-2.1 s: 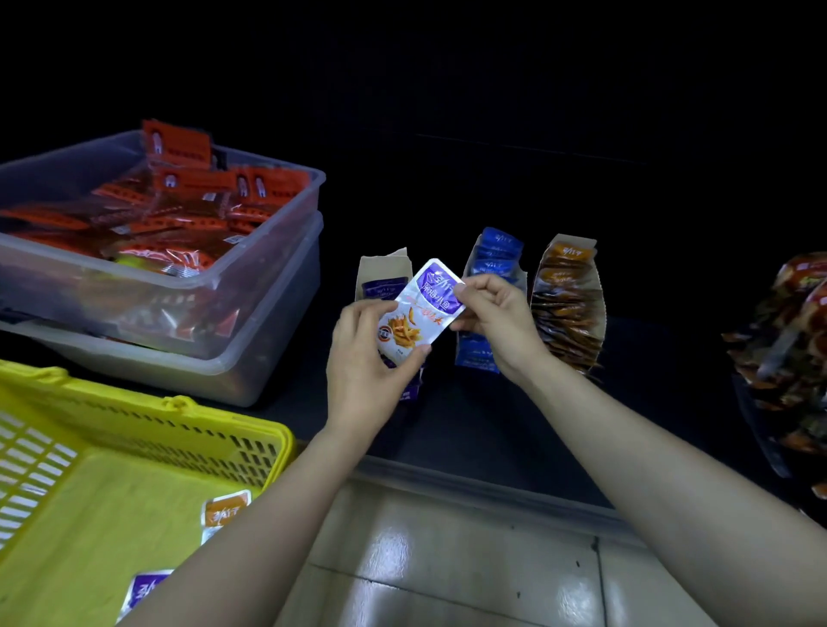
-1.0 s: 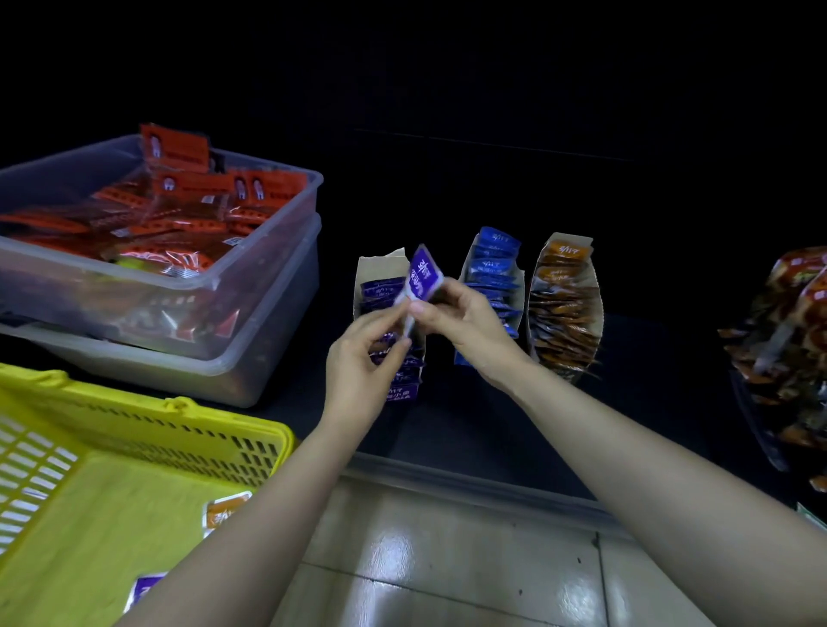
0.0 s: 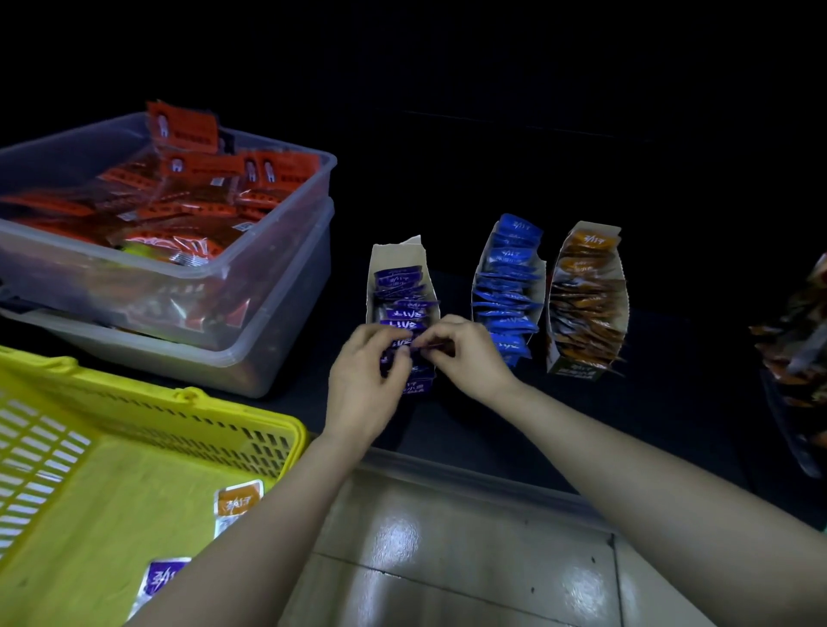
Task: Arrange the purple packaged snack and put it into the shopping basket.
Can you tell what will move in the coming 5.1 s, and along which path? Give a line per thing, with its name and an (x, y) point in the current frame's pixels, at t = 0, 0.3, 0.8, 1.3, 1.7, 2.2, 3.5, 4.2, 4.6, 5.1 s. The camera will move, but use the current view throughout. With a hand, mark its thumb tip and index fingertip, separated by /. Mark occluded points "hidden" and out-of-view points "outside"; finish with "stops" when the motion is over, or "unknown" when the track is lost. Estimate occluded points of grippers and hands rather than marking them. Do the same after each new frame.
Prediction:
purple and white snack packet: hidden hidden (407, 341) (420, 323) (428, 308) (423, 314) (410, 328) (403, 352) stops
purple and white snack packet: hidden hidden hidden hidden hidden hidden hidden hidden (401, 339) (417, 316)
left hand: (404, 348)/(411, 333) (405, 357)/(402, 353) (401, 364)/(386, 344) (400, 358)/(380, 332) (440, 356)/(410, 315) (389, 318)/(401, 318) (375, 358)/(376, 326) (400, 359)/(384, 342) (404, 356)/(366, 320) (403, 350)/(374, 313)
right hand: (422, 349)/(413, 342) (439, 346)/(431, 346) (431, 333)/(430, 329) (448, 304)/(446, 307) (467, 282)/(470, 287) (444, 297)/(456, 281) (439, 320)/(442, 317) (434, 337)/(424, 332) (414, 333)/(418, 332) (446, 301)/(450, 302)

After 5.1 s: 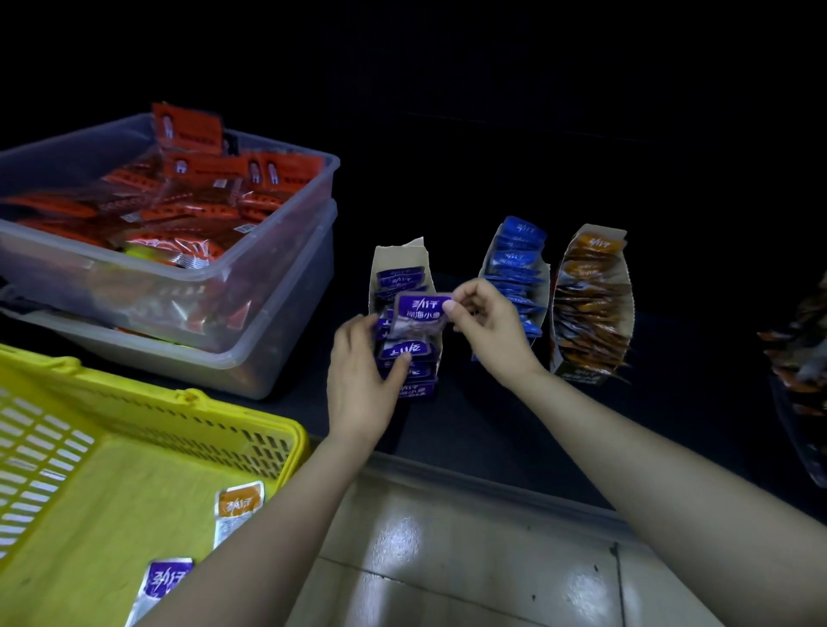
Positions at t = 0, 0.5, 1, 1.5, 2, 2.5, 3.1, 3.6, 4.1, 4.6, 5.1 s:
cardboard box of purple snacks: (404, 318) (404, 318) (404, 318) (404, 318) (404, 318) (404, 318) (404, 318) (404, 318) (404, 317) (416, 336) (415, 338)
purple and white snack packet: (419, 319) (417, 302) (413, 329) (418, 304) (416, 322) (405, 323) (403, 340) (404, 350) (403, 350) (408, 374) (410, 370)
left hand: (404, 354)/(376, 315) (403, 325)/(408, 305) (398, 324)/(404, 316) (416, 336)/(414, 304) (382, 365)/(374, 326) (380, 353)/(380, 316) (378, 356)/(384, 316) (393, 356)/(392, 350) (393, 352)/(373, 319) (399, 373)/(382, 337) (399, 374)/(382, 337)
right hand: (448, 305)/(452, 306) (444, 285)/(445, 286) (436, 306)/(443, 301) (434, 295)/(440, 286) (437, 318)/(432, 310) (425, 317)/(421, 306) (423, 335)/(414, 327) (424, 331)/(421, 328) (415, 325)/(416, 326) (427, 334)/(431, 340) (424, 342)/(427, 336)

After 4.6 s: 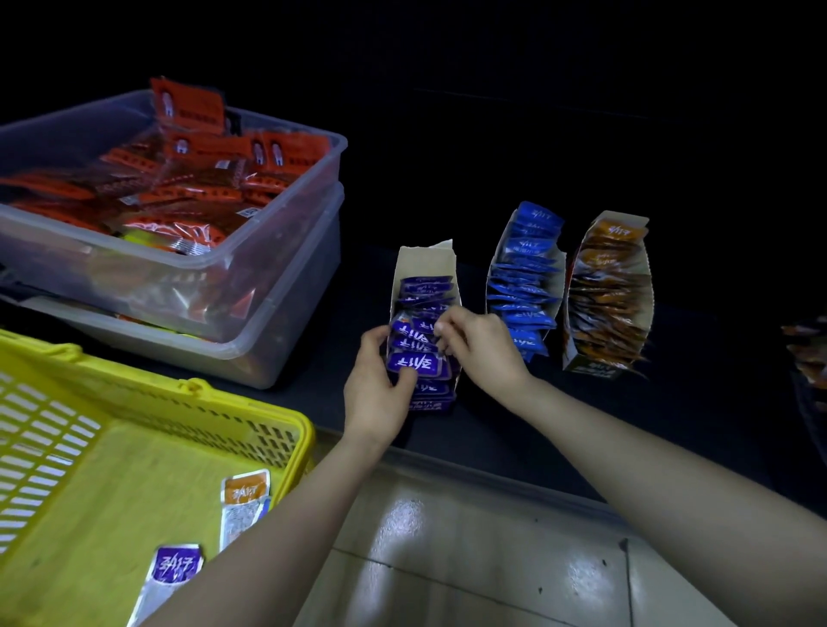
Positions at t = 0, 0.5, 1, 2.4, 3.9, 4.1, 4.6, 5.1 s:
purple and white snack packet: hidden (417, 340) (437, 319) (445, 303) (421, 347) stops
purple and white snack packet: hidden hidden hidden hidden hidden hidden (414, 334) (429, 312)
left hand: (408, 365)/(390, 328) (407, 366)/(390, 327) (404, 357)/(387, 318) (432, 344)/(438, 307) (391, 349)/(401, 332) (413, 351)/(407, 339) (412, 354)/(376, 317) (411, 350)/(377, 313)
right hand: (437, 324)/(441, 331) (434, 333)/(437, 327) (469, 293)/(466, 294) (451, 296)/(459, 278) (440, 354)/(429, 344) (430, 350)/(422, 340) (430, 334)/(428, 327) (463, 296)/(465, 300)

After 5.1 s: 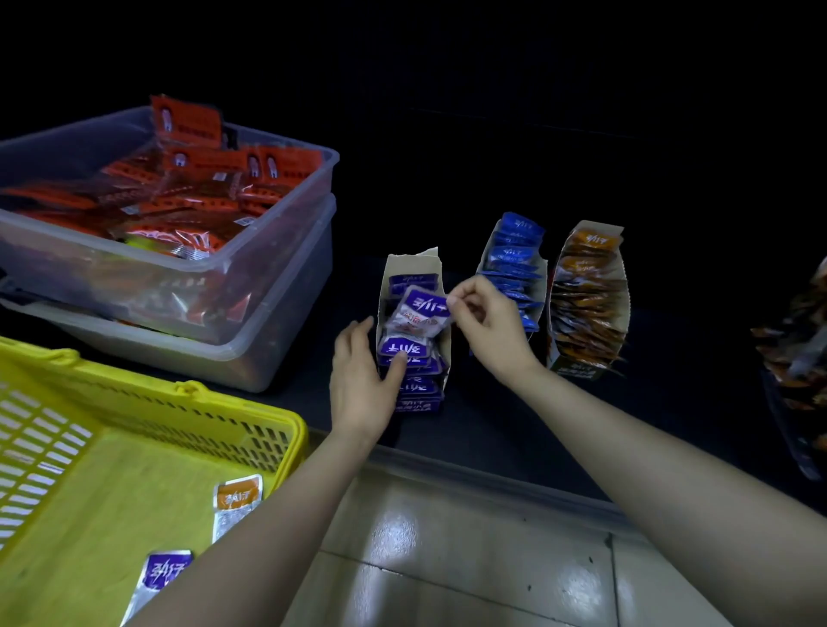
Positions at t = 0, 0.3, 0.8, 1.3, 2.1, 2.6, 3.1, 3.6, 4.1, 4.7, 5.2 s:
purple and white snack packet: (417, 315) (431, 312) (418, 322) (423, 308) (420, 327) (411, 345) (413, 344) (413, 344) hidden hidden hidden
purple and white snack packet: hidden hidden hidden hidden hidden hidden (412, 327) (415, 314) (428, 302) (414, 327) (434, 296)
left hand: (401, 352)/(368, 317) (442, 356)/(415, 304) (409, 324)/(412, 320) (415, 326)/(417, 302) (388, 373)/(383, 336) (393, 361)/(402, 322) (400, 374)/(404, 350) (405, 369)/(397, 330) (434, 351)/(413, 293) (399, 325)/(412, 317) (422, 338)/(424, 298)
right hand: (450, 300)/(452, 304) (466, 287)/(466, 293) (450, 296)/(465, 287) (450, 289)/(445, 276) (445, 317)/(436, 307) (428, 347)/(418, 339) (431, 333)/(430, 320) (445, 303)/(447, 304) (466, 285)/(464, 291) (442, 303)/(450, 298) (430, 298)/(432, 282)

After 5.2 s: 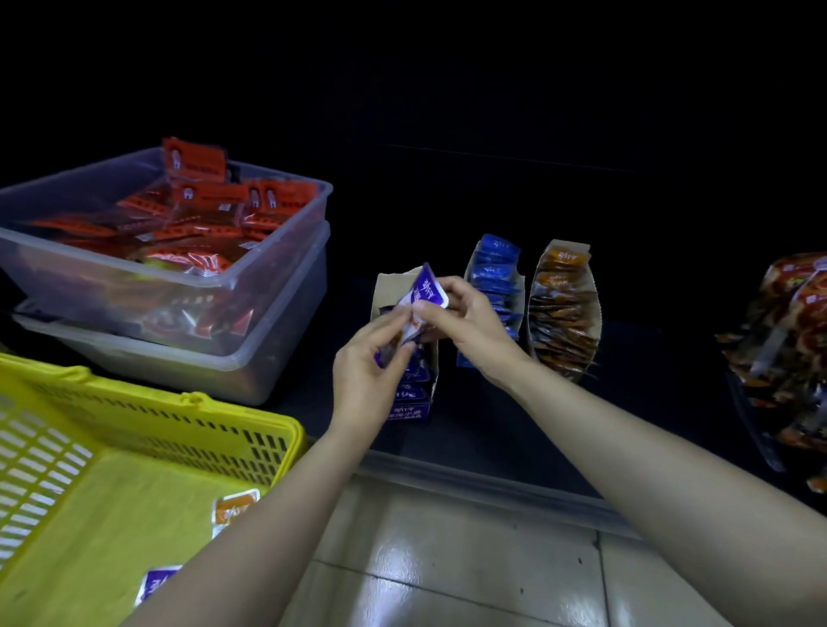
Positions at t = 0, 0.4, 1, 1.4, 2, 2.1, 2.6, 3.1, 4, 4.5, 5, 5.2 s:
purple and white snack packet: (419, 306) (422, 321) (404, 343) (403, 344) (403, 344) (403, 344) hidden hidden hidden hidden hidden hidden
purple and white snack packet: hidden hidden hidden (410, 331) (408, 329) (409, 321) (414, 302) (404, 328) (421, 294) (411, 320) (402, 333) (403, 334)
left hand: (410, 345)/(410, 308) (388, 373)/(381, 334) (389, 375)/(393, 326) (398, 376)/(385, 334) (402, 369)/(385, 332) (399, 365)/(385, 327) (400, 337)/(397, 302) (377, 322)/(394, 323) (392, 340)/(399, 306) (393, 378)/(388, 341) (384, 372)/(385, 321) (397, 374)/(394, 333)
right hand: (415, 308)/(417, 294) (438, 311)/(431, 302) (413, 346)/(401, 333) (431, 331)/(425, 322) (427, 323)/(428, 322) (431, 318)/(434, 318) (436, 293)/(435, 297) (422, 312)/(441, 305) (427, 301)/(426, 286) (421, 326)/(420, 313) (420, 332)/(415, 326) (423, 332)/(418, 330)

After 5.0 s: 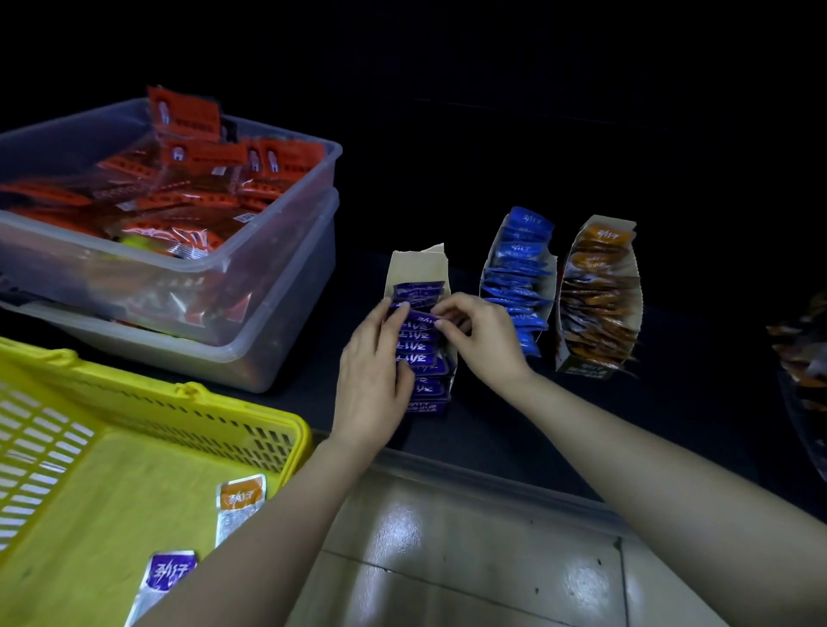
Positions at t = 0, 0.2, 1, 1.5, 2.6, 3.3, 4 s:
purple and white snack packet: hidden hidden (426, 320) (437, 281) (435, 299) (431, 316) (447, 284)
left hand: (398, 364)/(400, 307) (413, 367)/(409, 320) (418, 364)/(406, 315) (416, 320)/(390, 283) (410, 317)/(417, 288) (417, 312)/(415, 303) (427, 340)/(430, 295)
right hand: (439, 319)/(433, 312) (442, 319)/(436, 316) (444, 309)/(443, 306) (480, 265)/(480, 264) (451, 289)/(463, 267) (446, 293)/(446, 283) (463, 271)/(474, 254)

